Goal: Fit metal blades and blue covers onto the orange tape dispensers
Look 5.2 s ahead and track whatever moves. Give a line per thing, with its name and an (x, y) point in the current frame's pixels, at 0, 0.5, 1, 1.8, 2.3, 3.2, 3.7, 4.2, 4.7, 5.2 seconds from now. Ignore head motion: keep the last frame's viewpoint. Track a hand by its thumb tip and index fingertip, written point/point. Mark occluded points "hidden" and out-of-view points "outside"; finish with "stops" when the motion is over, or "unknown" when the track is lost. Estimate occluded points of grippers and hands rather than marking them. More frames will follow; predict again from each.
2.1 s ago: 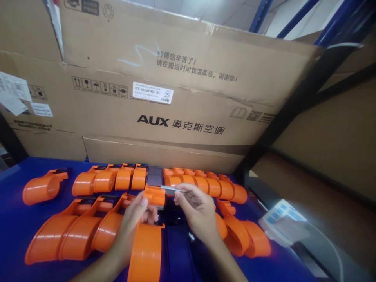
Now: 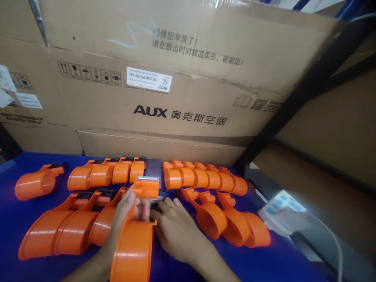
orange tape dispenser: (135, 237) (136, 238) (138, 237) (142, 236) (141, 238) (151, 238) (152, 241) (149, 245) stops
black blade guard: hidden hidden (156, 211) (163, 208) (161, 209) (172, 182) (160, 188) (151, 191) stops
right hand: (156, 220)/(151, 218) (160, 216)/(152, 216) (165, 212)/(155, 211) (165, 207)/(164, 206) (162, 210)/(159, 211) (181, 184)/(181, 180) (169, 192)/(168, 188) (175, 185)/(171, 180) (171, 197)/(177, 200) (171, 198)/(173, 199)

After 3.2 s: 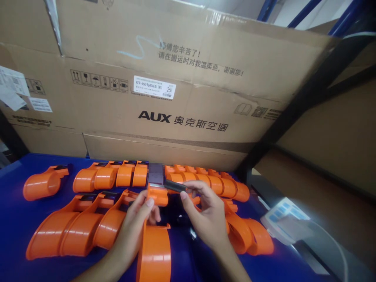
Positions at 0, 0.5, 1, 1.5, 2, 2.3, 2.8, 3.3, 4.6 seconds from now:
orange tape dispenser: (155, 241) (156, 245) (152, 248) (153, 249) (153, 249) (154, 246) (154, 244) (153, 242) (149, 255)
black blade guard: (175, 186) (164, 192) (154, 194) (156, 195) (156, 194) (155, 194) (156, 193) (155, 193) (163, 205)
small blue end cap: hidden hidden hidden hidden hidden (175, 201) (174, 190) (167, 201) (175, 215)
left hand: (154, 195)/(157, 205) (158, 198)/(161, 205) (158, 203)/(155, 199) (159, 202)/(157, 200) (158, 203)/(156, 201) (158, 201)/(157, 201) (159, 200)/(159, 199) (157, 198)/(157, 196) (166, 211)/(164, 187)
right hand: (184, 188)/(184, 184) (173, 196)/(172, 192) (179, 189)/(174, 184) (174, 202)/(180, 204) (174, 202)/(176, 203) (172, 198)/(175, 201) (174, 193)/(177, 178) (165, 202)/(172, 209) (175, 202)/(165, 191)

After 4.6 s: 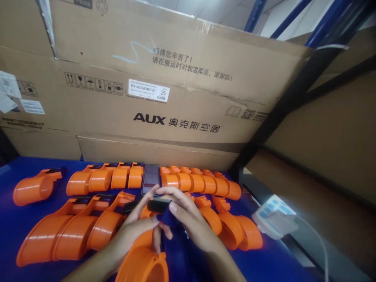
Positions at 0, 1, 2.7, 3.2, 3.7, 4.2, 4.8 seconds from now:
orange tape dispenser: (144, 255) (146, 254) (143, 236) (144, 241) (152, 229) (161, 215) (158, 206)
small blue end cap: (169, 213) (158, 210) (131, 191) (129, 194) (142, 196) (144, 200) (143, 213)
large blue cover: hidden hidden (160, 201) (164, 199) (168, 196) (170, 197) (171, 202)
left hand: (161, 210)/(159, 187) (160, 205)/(163, 194) (133, 188)/(154, 184) (130, 190)/(155, 185) (142, 196)/(142, 183) (148, 199)/(140, 183) (145, 214)/(132, 180)
right hand: (169, 200)/(160, 191) (164, 196)/(161, 195) (168, 191)/(166, 199) unknown

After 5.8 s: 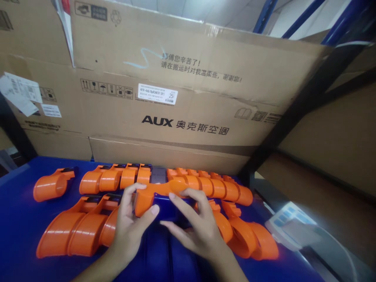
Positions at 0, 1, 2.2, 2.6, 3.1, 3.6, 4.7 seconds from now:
orange tape dispenser: (163, 190) (142, 184) hidden (42, 187) stops
large blue cover: (169, 208) (162, 176) hidden hidden hidden hidden hidden
orange tape dispenser: (175, 175) (175, 175) (175, 175) (175, 175) (174, 183) (174, 186) (153, 227)
left hand: (155, 203)/(142, 187) (141, 201)/(132, 170) (96, 184)/(95, 168) (157, 216)/(163, 202) (154, 191)/(158, 192) (153, 194)/(152, 180) (151, 192)/(154, 201)
right hand: (168, 217)/(171, 193) (202, 191)/(182, 177) (198, 185)/(192, 186) (181, 192)/(178, 172) (178, 193)/(172, 174) (171, 204)/(177, 176) (167, 207)/(167, 209)

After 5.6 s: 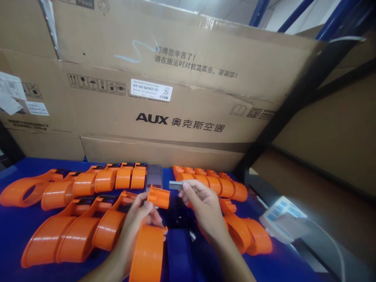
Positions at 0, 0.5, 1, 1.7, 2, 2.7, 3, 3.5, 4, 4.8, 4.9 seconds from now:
orange tape dispenser: (149, 241) (147, 240) (150, 240) (157, 242) (142, 240) (142, 239) (142, 240) (144, 241) (152, 242) (158, 247) (151, 245)
serrated metal blade: (177, 186) (176, 188) (173, 185) (161, 186) (156, 184) (153, 182) (155, 183) (156, 184) (158, 186) hidden hidden
black blade guard: hidden hidden hidden hidden hidden hidden hidden (173, 202) (177, 185) (161, 196) (155, 191)
left hand: (155, 199)/(153, 198) (151, 195)/(151, 197) (153, 195)/(154, 195) (158, 200)/(158, 194) (149, 191)/(152, 208) (148, 191)/(149, 201) (148, 190)/(153, 196) (151, 192)/(154, 194) (156, 195)/(154, 194) (161, 205)/(159, 195) (158, 200)/(155, 197)
right hand: (182, 183)/(180, 187) (177, 186)/(178, 193) (176, 187)/(172, 188) (175, 208)/(169, 176) (175, 200)/(169, 175) (181, 199)/(170, 183) (183, 198)/(176, 190) (177, 204)/(173, 198) (180, 191)/(181, 174) (174, 202)/(163, 193) (182, 193)/(173, 182)

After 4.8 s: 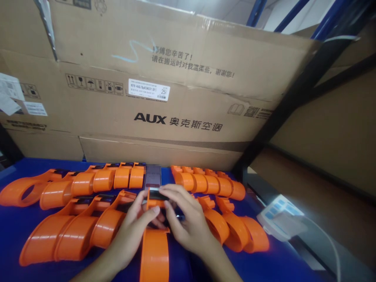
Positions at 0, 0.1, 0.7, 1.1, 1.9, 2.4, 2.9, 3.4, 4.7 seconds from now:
orange tape dispenser: (154, 244) (148, 241) (147, 239) (148, 242) (150, 242) (149, 242) (148, 243) (153, 252) (141, 246)
black blade guard: (158, 194) (153, 189) (151, 188) (152, 191) (153, 193) (151, 192) (150, 192) (159, 201) hidden
small blue end cap: hidden hidden hidden (178, 189) (167, 200) (164, 200) (161, 201) (168, 209) (135, 192)
left hand: (159, 203)/(157, 193) (155, 199)/(152, 195) (154, 197)/(150, 195) (155, 197)/(152, 193) (155, 197)/(154, 193) (155, 196)/(152, 193) (155, 196)/(150, 191) (166, 218)/(167, 194) (134, 187)/(154, 187)
right hand: (171, 200)/(160, 191) (179, 191)/(171, 180) (168, 203)/(162, 201) (178, 189)/(175, 184) (168, 203)/(168, 208) (166, 203)/(166, 210) (166, 205)/(168, 206) (171, 202)/(163, 186) (170, 249)/(162, 226)

